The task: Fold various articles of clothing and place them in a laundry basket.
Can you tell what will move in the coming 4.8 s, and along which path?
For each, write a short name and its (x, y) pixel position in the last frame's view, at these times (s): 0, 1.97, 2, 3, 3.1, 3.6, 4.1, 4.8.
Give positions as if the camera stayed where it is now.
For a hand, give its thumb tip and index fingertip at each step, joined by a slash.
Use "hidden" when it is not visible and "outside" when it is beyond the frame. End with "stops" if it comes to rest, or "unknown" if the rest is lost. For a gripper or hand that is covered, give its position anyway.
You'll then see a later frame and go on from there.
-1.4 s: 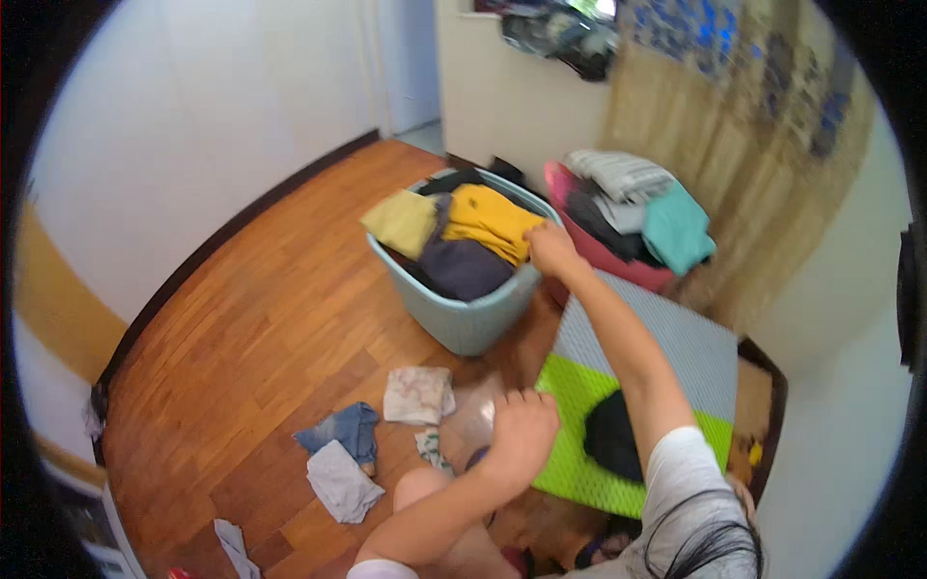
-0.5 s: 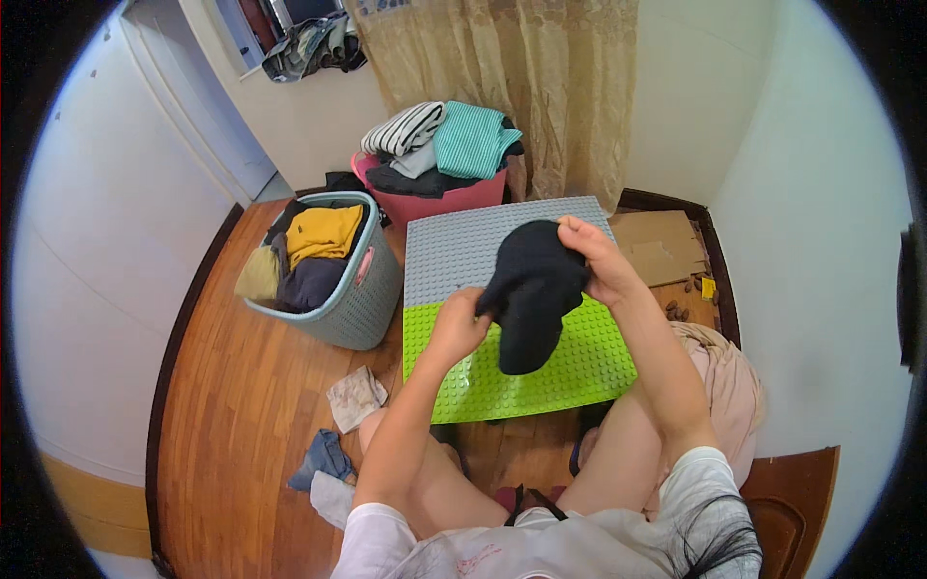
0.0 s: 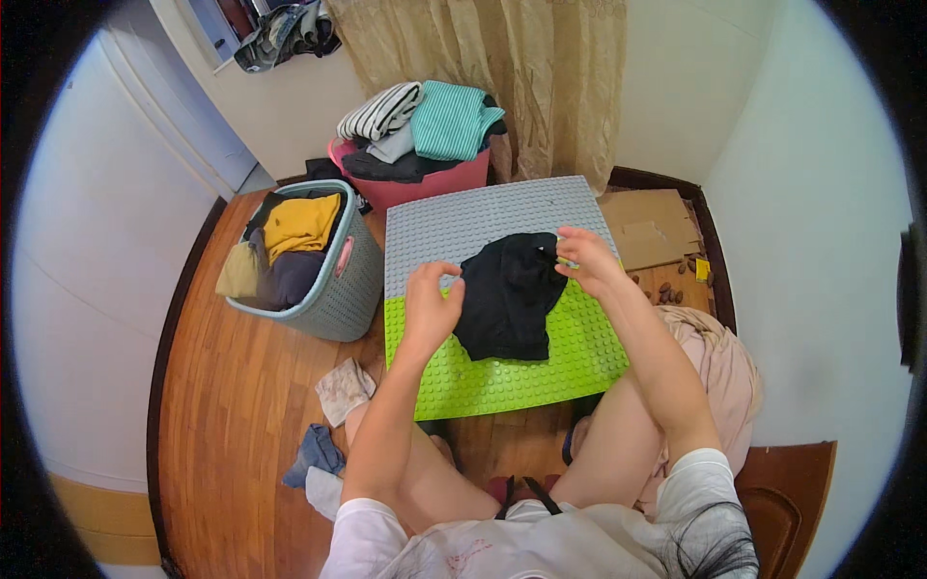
black shorts: (510, 294) (484, 146) (487, 140) (500, 134) (511, 150) outside (522, 204) (463, 552)
left hand: (460, 283)/(454, 271) (324, 57)/(339, 40) (338, 55)/(337, 40) (260, 124)/(288, 96) (248, 149)/(284, 105) (202, 235)/(222, 251) (326, 23)/(343, 27) (401, 146)/(435, 12)
right hand: (563, 242)/(564, 231) outside outside (686, 41)/(651, 22) (687, 19)/outside (773, 106)/(755, 117) outside (567, 210)/(475, 113)

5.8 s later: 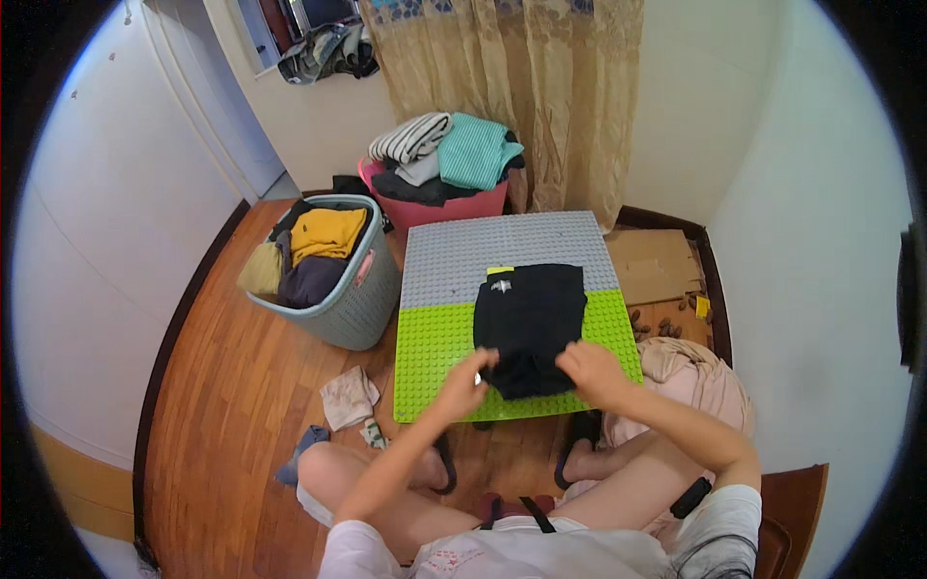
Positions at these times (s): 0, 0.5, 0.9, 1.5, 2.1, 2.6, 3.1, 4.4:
black shorts: (529, 327) (539, 321) (535, 312) (527, 311) (406, 330) (280, 266) (273, 280) (282, 271)
white long-sleeve printed shirt: (311, 502) (311, 502) (311, 502) (311, 502) (311, 502) (311, 502) (311, 502) (228, 417)
left hand: (479, 380)/(490, 362) (498, 319)/(489, 297) (526, 348)/(519, 317) (539, 354)/(522, 318) (403, 322)/(395, 308) (281, 266)/(262, 255) (314, 283)/(300, 274) (288, 439)/(283, 427)
right hand: (575, 371)/(567, 361) (568, 308)/(576, 277) (542, 343)/(551, 306) (554, 346)/(550, 326) (483, 354)/(484, 324) (481, 400)/(480, 373) (483, 399)/(481, 372) (487, 390)/(482, 364)

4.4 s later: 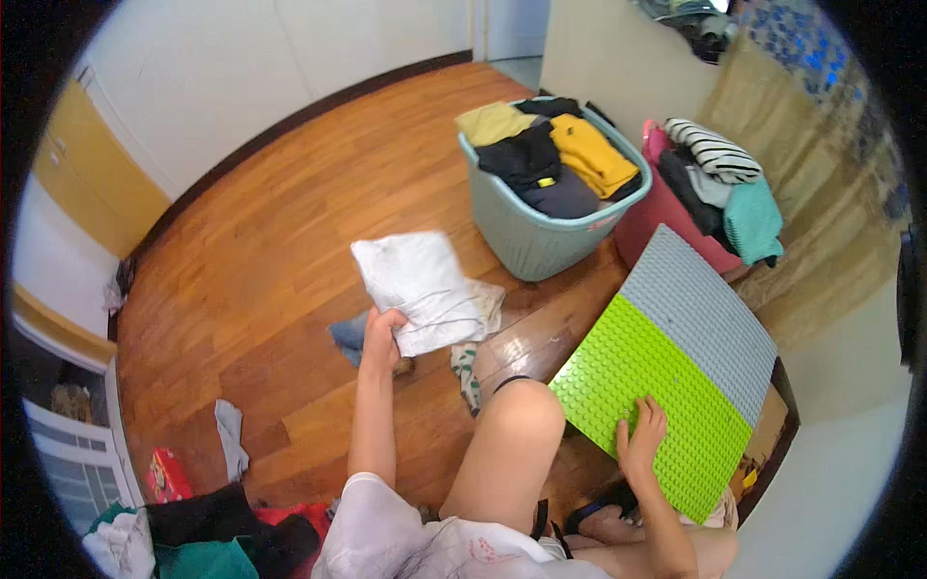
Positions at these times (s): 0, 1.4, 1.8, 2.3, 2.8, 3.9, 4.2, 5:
white long-sleeve printed shirt: (416, 289) (703, 399) (711, 411) (756, 428) (838, 404) hidden hidden (871, 365)
left hand: (401, 318)/(402, 300) (674, 368)/(687, 341) (697, 368)/(701, 349) (741, 356)/(739, 358) (832, 231)/(835, 217) unknown
right hand: (625, 424)/(643, 401) (694, 406)/(711, 389) (735, 376)/(734, 380) (745, 400)/(761, 407) unknown

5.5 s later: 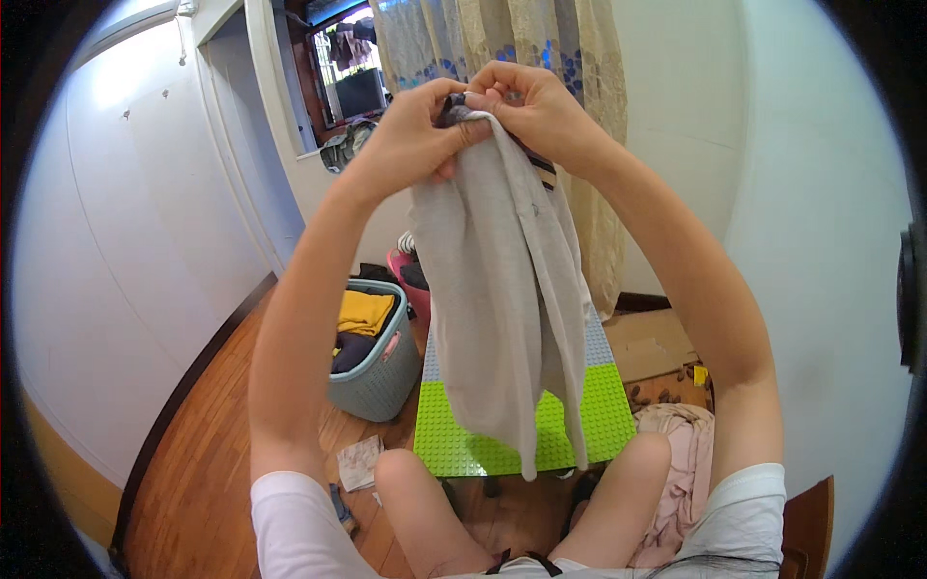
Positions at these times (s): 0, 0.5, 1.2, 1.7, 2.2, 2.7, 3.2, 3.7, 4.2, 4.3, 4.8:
white long-sleeve printed shirt: (500, 289) (477, 260) (472, 245) (477, 240) (468, 241) (510, 241) (508, 205) (528, 381) stops
left hand: (485, 118)/(470, 103) (465, 85)/(439, 81) (441, 58)/(411, 64) (473, 38)/(440, 44) (415, 65)/(390, 64) (396, 120)/(384, 126) (502, 108)/(489, 95) (487, 447)/(486, 444) (550, 467)/(547, 434) (551, 471)/(549, 439) (542, 481)/(538, 471)
right hand: (471, 104)/(474, 104) (549, 245)/(551, 236) (572, 317)/(579, 309) (534, 385)/(535, 353) (576, 352)/(578, 348) (756, 257)/(749, 261) (716, 216)/(717, 215) (704, 339)/(703, 339) (645, 290)/(645, 285) (610, 270)/(609, 264) (502, 315)/(505, 309)

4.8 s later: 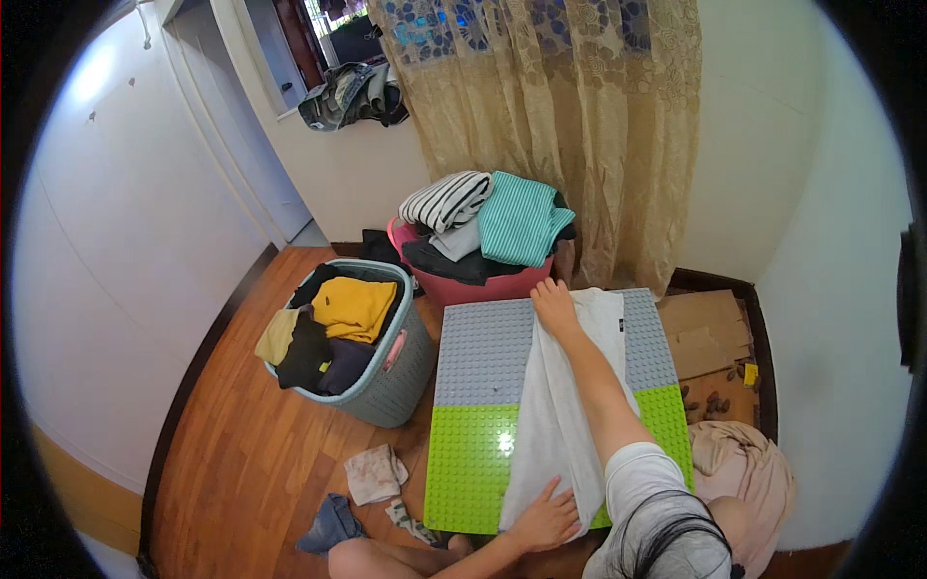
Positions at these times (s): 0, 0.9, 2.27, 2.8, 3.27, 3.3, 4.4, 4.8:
white long-sleeve printed shirt: (562, 405) (572, 405) (568, 413) (569, 409) (569, 447) (571, 443) (571, 413) (580, 413)
left hand: (577, 525)/(574, 510) (539, 525)/(549, 500) (560, 465)/(565, 438) (556, 472)/(561, 442) (516, 453)/(540, 469) (515, 450)/(538, 459) (528, 376)/(521, 385) (523, 400)/(503, 395)
right hand: (535, 305)/(539, 297) (553, 502)/(554, 460) (569, 478)/(573, 442) (584, 494)/(582, 468) (600, 468)/(600, 461) (600, 451)/(600, 445) (544, 455)/(542, 419) (567, 459)/(562, 436)

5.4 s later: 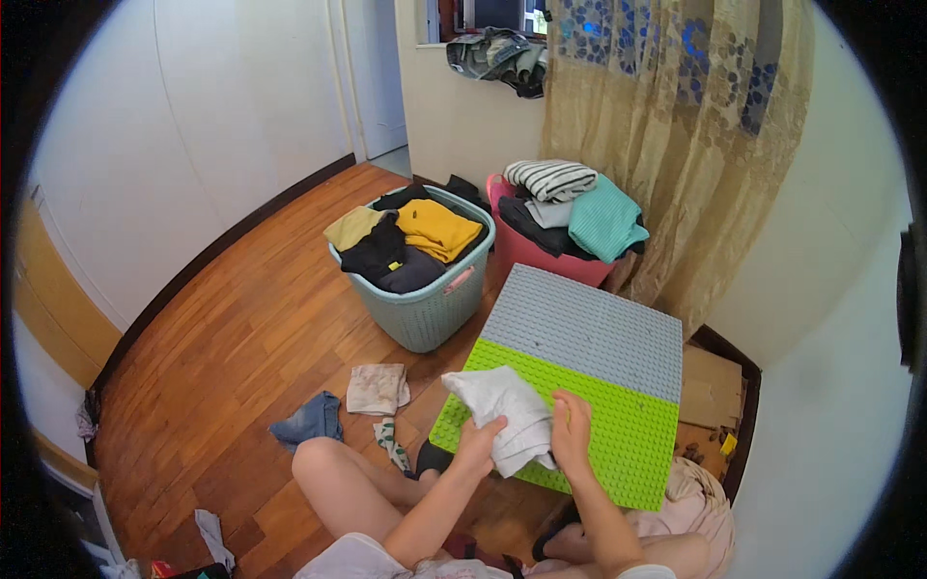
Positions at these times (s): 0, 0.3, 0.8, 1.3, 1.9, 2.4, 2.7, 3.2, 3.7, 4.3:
white long-sleeve printed shirt: (507, 415) (480, 252) (457, 218) stops
cream printed towel: (377, 388) (377, 388) (377, 388) (383, 397) (374, 368) (522, 358) (549, 488) (598, 393) (596, 383) (584, 372)
left hand: (506, 412)/(502, 399) (472, 244)/(468, 231) (411, 295)/(414, 300) (390, 415)/(382, 421) (360, 343)/(364, 340) (517, 300)/(515, 283) (577, 407)/(561, 388) (478, 312)/(485, 298) (454, 387)/(457, 384) (461, 319)/(459, 323)
right hand: (555, 407)/(551, 398) (556, 431)/(573, 415) (549, 435)/(570, 415) (556, 442)/(574, 421) (549, 439)/(567, 419) (556, 327)/(575, 251) (589, 438)/(569, 387) (716, 390)/(721, 382) (702, 443)/(700, 439) (698, 387)/(697, 386)

